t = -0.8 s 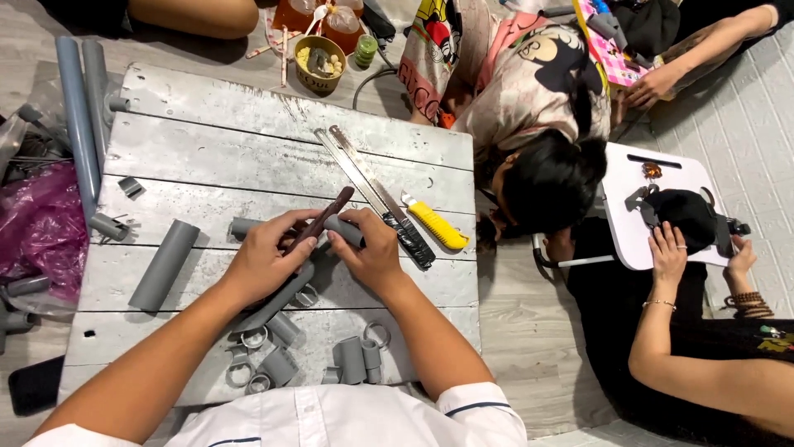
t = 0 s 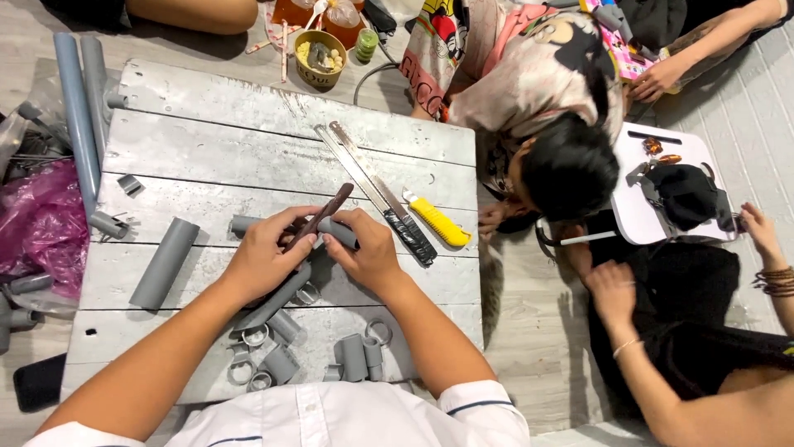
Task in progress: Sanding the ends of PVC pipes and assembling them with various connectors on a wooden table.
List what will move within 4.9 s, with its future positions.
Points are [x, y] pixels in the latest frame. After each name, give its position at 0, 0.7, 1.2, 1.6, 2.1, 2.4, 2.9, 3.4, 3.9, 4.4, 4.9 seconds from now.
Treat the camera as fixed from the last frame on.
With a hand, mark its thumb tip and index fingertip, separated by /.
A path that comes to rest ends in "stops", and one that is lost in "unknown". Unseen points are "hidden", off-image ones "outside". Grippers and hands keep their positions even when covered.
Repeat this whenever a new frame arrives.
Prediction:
short gray PVC pipe: [341, 233] [354, 223] [342, 235] [357, 221] [348, 227] [342, 234] [347, 230] [341, 233] [342, 234] [348, 228] [340, 234]
right hand: [323, 235]/[333, 218] [339, 223]/[348, 210] [323, 235]/[333, 221] [342, 221]/[355, 208] [332, 228]/[343, 214] [324, 235]/[338, 220] [327, 231]/[341, 218] [323, 233]/[337, 219] [325, 232]/[337, 219] [331, 227]/[344, 213] [323, 236]/[335, 220]

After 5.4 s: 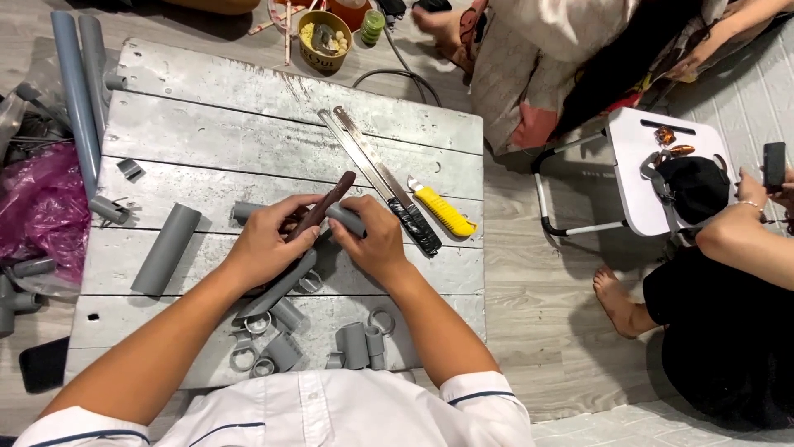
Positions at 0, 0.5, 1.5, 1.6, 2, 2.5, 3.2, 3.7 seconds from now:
short gray PVC pipe: [347, 220] [348, 221] [348, 220] [339, 229] [345, 224] [348, 218] [335, 231] [343, 223]
right hand: [328, 220]/[341, 205] [330, 222]/[343, 207] [331, 220]/[342, 206] [321, 228]/[332, 213] [331, 224]/[337, 208] [335, 220]/[343, 206] [318, 233]/[328, 217] [329, 224]/[338, 208]

